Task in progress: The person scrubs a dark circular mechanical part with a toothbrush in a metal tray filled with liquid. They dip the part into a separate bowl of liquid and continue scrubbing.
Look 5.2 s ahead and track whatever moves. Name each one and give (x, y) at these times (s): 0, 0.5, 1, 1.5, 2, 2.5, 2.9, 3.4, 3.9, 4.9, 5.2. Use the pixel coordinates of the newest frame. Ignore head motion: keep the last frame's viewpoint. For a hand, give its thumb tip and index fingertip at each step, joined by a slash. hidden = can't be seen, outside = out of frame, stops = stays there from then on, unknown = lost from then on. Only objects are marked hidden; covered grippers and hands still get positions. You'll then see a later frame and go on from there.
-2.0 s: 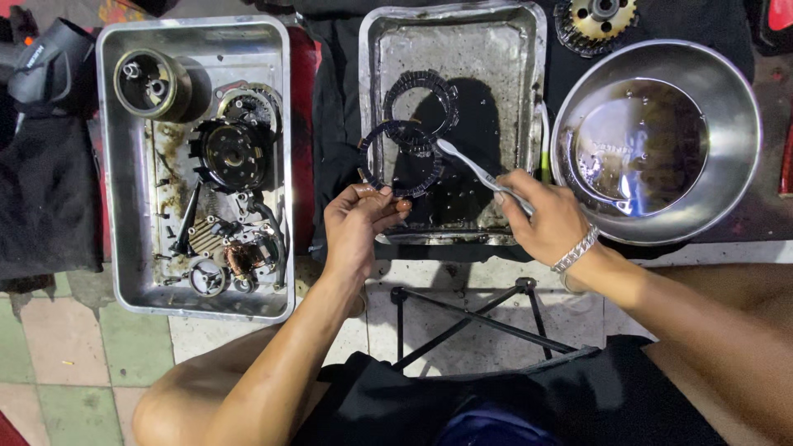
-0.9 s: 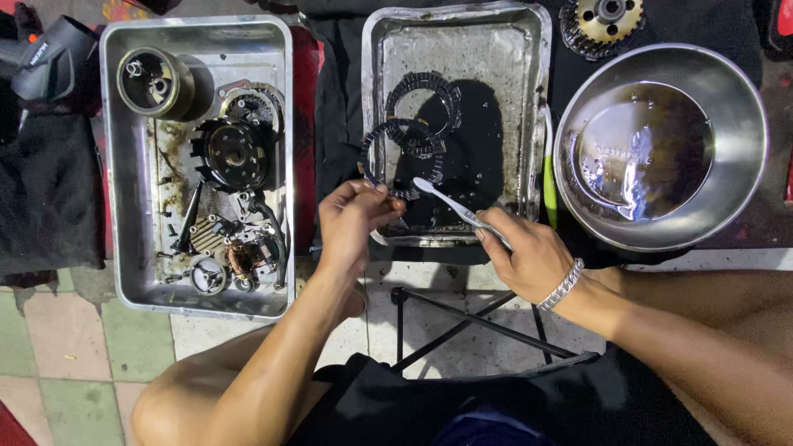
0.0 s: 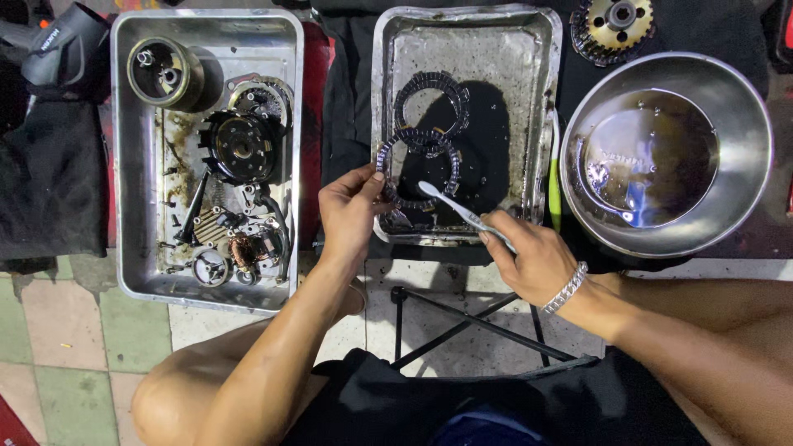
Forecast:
white and grey toothbrush: (466, 214) (489, 158) (501, 136) (503, 134) (487, 148) (465, 160) (463, 160) (464, 163) (446, 201) (466, 174) (468, 173)
dark clutch friction ring: (418, 168) (445, 169) (444, 153) (446, 151) (431, 138) (442, 142) (446, 144) (420, 134) (384, 124) (377, 132) (381, 139)
left hand: (379, 173)/(382, 163) (400, 175)/(405, 163) (419, 194)/(423, 197) (431, 200)/(433, 205) (418, 195)/(422, 194) (427, 199)/(429, 192) (429, 201)/(431, 195) (408, 188)/(411, 193) (379, 174)/(384, 178) stops
right hand: (485, 238)/(487, 225) (491, 201)/(488, 207) (492, 186)/(490, 186) (491, 183)/(491, 185) (475, 197)/(491, 197) (458, 198)/(483, 203) (459, 199)/(483, 204) (464, 203)/(481, 207) (461, 220)/(469, 214) (479, 201)/(483, 201) (482, 202)/(484, 204)

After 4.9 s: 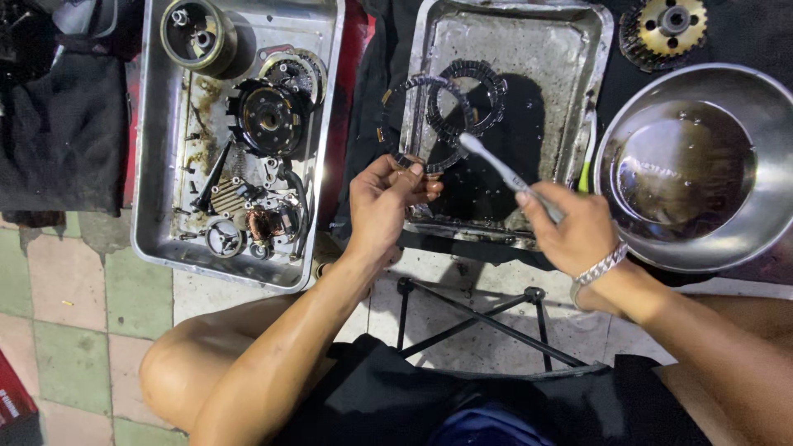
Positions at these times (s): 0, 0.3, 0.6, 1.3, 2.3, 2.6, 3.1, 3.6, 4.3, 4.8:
white and grey toothbrush: (509, 176) (510, 176) (528, 157) (491, 184) hidden hidden hidden hidden hidden hidden
dark clutch friction ring: (426, 124) (429, 131) (466, 161) (507, 103) (669, 154) (668, 138) (656, 134) (675, 150) (725, 102) (736, 95)
left hand: (417, 166)/(419, 173) (419, 170)/(423, 175) (445, 187)/(448, 192) (489, 144)/(483, 134) (647, 176)/(645, 173) (635, 168)/(647, 161) (628, 170)/(634, 163) (638, 172)/(645, 164) (705, 102)/(701, 90) (710, 87)/(703, 80)
right hand: (521, 205)/(523, 205) (522, 206)/(522, 208) (539, 180)/(546, 180) (505, 204)/(513, 212) (483, 233)/(469, 215) (484, 242)/(466, 228) (481, 248)/(465, 236) (486, 239)/(469, 226) (479, 254)/(465, 243) (483, 252)/(472, 244)

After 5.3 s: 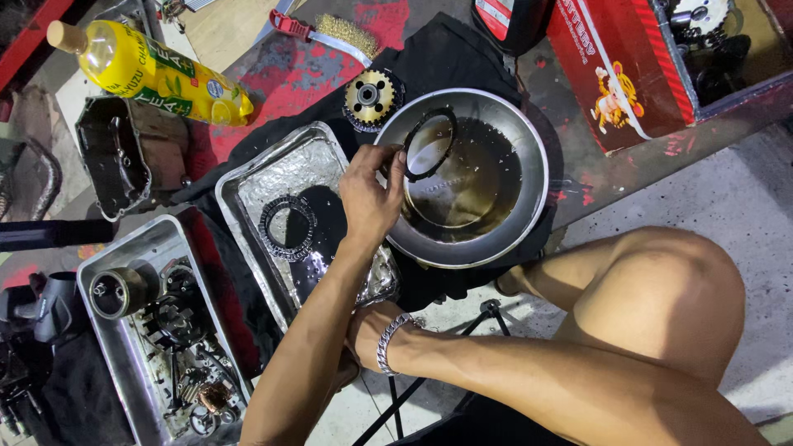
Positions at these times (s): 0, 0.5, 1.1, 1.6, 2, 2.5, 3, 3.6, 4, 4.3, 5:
white and grey toothbrush: hidden hidden hidden hidden hidden (355, 321) (353, 321) (353, 314) (356, 285) (358, 263) (374, 262)
dark clutch friction ring: (429, 145) (422, 152) (419, 154) (408, 158) (385, 127) (381, 90) (380, 87) (385, 90) (376, 110) stops
dark clutch friction ring: (287, 227) (287, 227) (287, 227) (287, 227) (287, 227) (287, 227) (287, 227) (287, 227) (297, 225) (304, 224) (291, 251)
left hand: (402, 155)/(399, 151) (406, 165)/(400, 155) (402, 170)/(398, 164) (400, 175)/(396, 165) (361, 155)/(358, 152) (356, 100)/(354, 107) (399, 112)/(354, 68) (405, 122)/(360, 69) (350, 120)/(313, 92) (287, 224)/(275, 220) (280, 247)/(274, 240)
right hand: (355, 341)/(354, 335) (357, 339)/(356, 330) (370, 334)/(364, 326) (369, 334)/(365, 324) (372, 335)/(382, 331) (359, 329)/(373, 320) (359, 331)/(379, 326) (359, 323)/(373, 314) (365, 303)/(375, 300) (371, 277)/(387, 274) (385, 279)/(402, 267)

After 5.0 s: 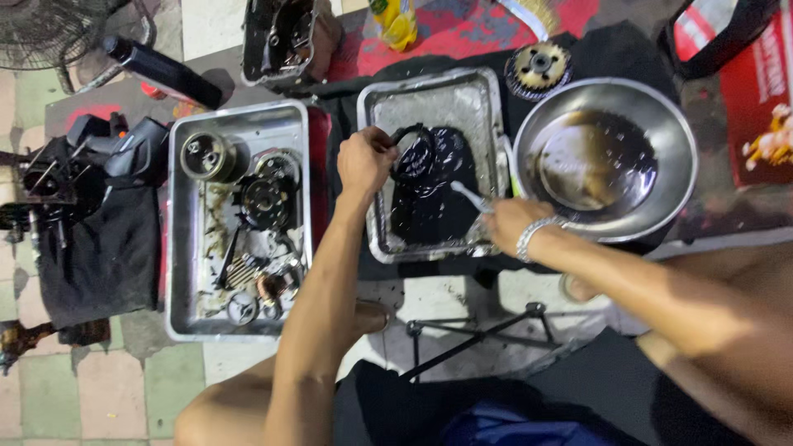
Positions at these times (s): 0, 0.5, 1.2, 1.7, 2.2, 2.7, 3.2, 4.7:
white and grey toothbrush: (476, 199) (477, 203) (461, 180) (459, 193) (462, 183) (467, 203) (465, 202) (455, 197)
dark clutch friction ring: (415, 155) (417, 222) (437, 211) (438, 193) (441, 192) (420, 198) (429, 197) (439, 188)
left hand: (394, 152)/(388, 144) (391, 219)/(389, 220) (413, 202)/(413, 201) (416, 190)/(418, 189) (422, 191)/(423, 193) (397, 204)/(397, 206) (411, 208)/(411, 209) (420, 199)/(420, 194)
right hand: (485, 216)/(497, 214) (490, 218)/(500, 216) (481, 204)/(491, 207) (476, 215)/(486, 219) (476, 206)/(484, 212) (483, 217)/(495, 215) (480, 217)/(488, 215) (469, 220)/(477, 227)

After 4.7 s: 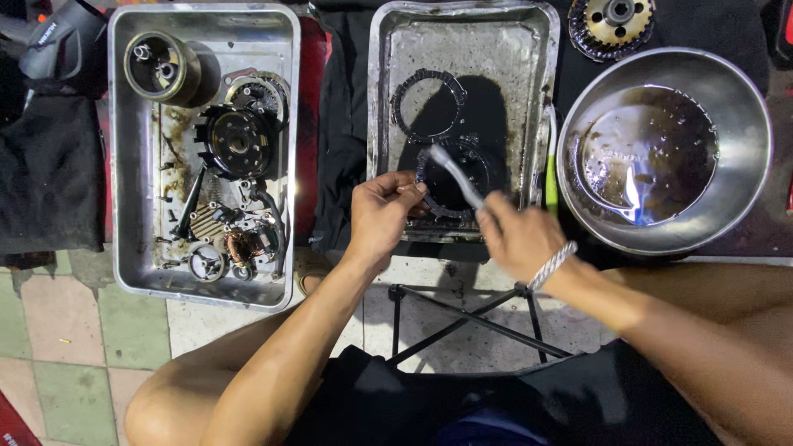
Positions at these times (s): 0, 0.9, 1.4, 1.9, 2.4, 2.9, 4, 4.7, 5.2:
left hand: (422, 185)/(422, 178) (426, 185)/(425, 177) (425, 187)/(426, 179) (419, 182)/(424, 177) (419, 182)/(423, 180) (421, 182)/(424, 179) (407, 173)/(415, 169) (404, 173)/(410, 171) (412, 175)/(413, 176)
right hand: (480, 219)/(487, 227) (480, 209)/(491, 213) (477, 217)/(486, 221) (476, 222)/(488, 225) (483, 209)/(495, 213) (482, 213)/(491, 217) (471, 219)/(482, 214) (472, 217)/(483, 212) (478, 205)/(492, 207)

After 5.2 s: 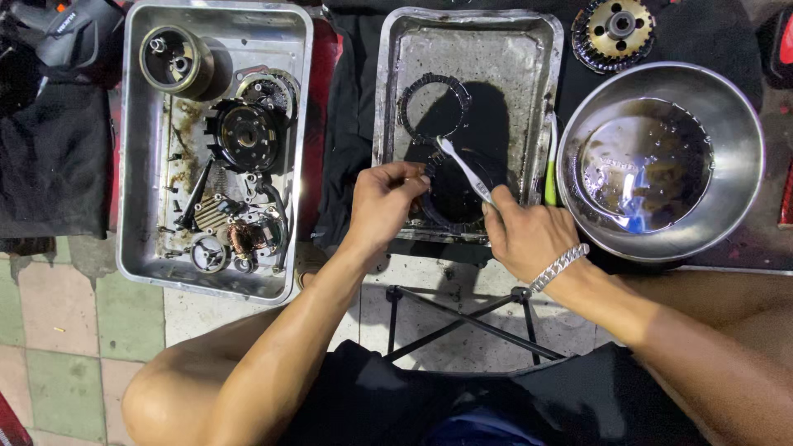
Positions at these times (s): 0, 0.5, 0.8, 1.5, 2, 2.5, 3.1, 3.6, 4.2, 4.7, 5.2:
white and grey toothbrush: (473, 180) (471, 180) (471, 182) (503, 149) (509, 178) (458, 202) (470, 189) (465, 199) stops
dark clutch friction ring: (456, 192) (457, 188) (457, 185) (465, 165) (438, 190) (459, 186) (461, 185) (460, 183) (457, 186) (455, 190) (452, 195)
left hand: (423, 178)/(423, 179) (424, 181)/(424, 172) (424, 179)/(424, 170) (433, 201)/(428, 162) (419, 186)/(413, 184) (433, 187)/(432, 173) (433, 185)/(431, 170) (430, 184)/(430, 168) (429, 183)/(427, 167) (425, 181)/(426, 166) (418, 182)/(421, 171)
right hand: (486, 209)/(499, 211) (485, 212)/(497, 213) (486, 212)/(498, 212) (509, 181)/(517, 179) (517, 198)/(528, 202) (474, 222)/(486, 220) (484, 216)/(497, 225) (480, 217)/(492, 216) (484, 220)/(499, 225) stops

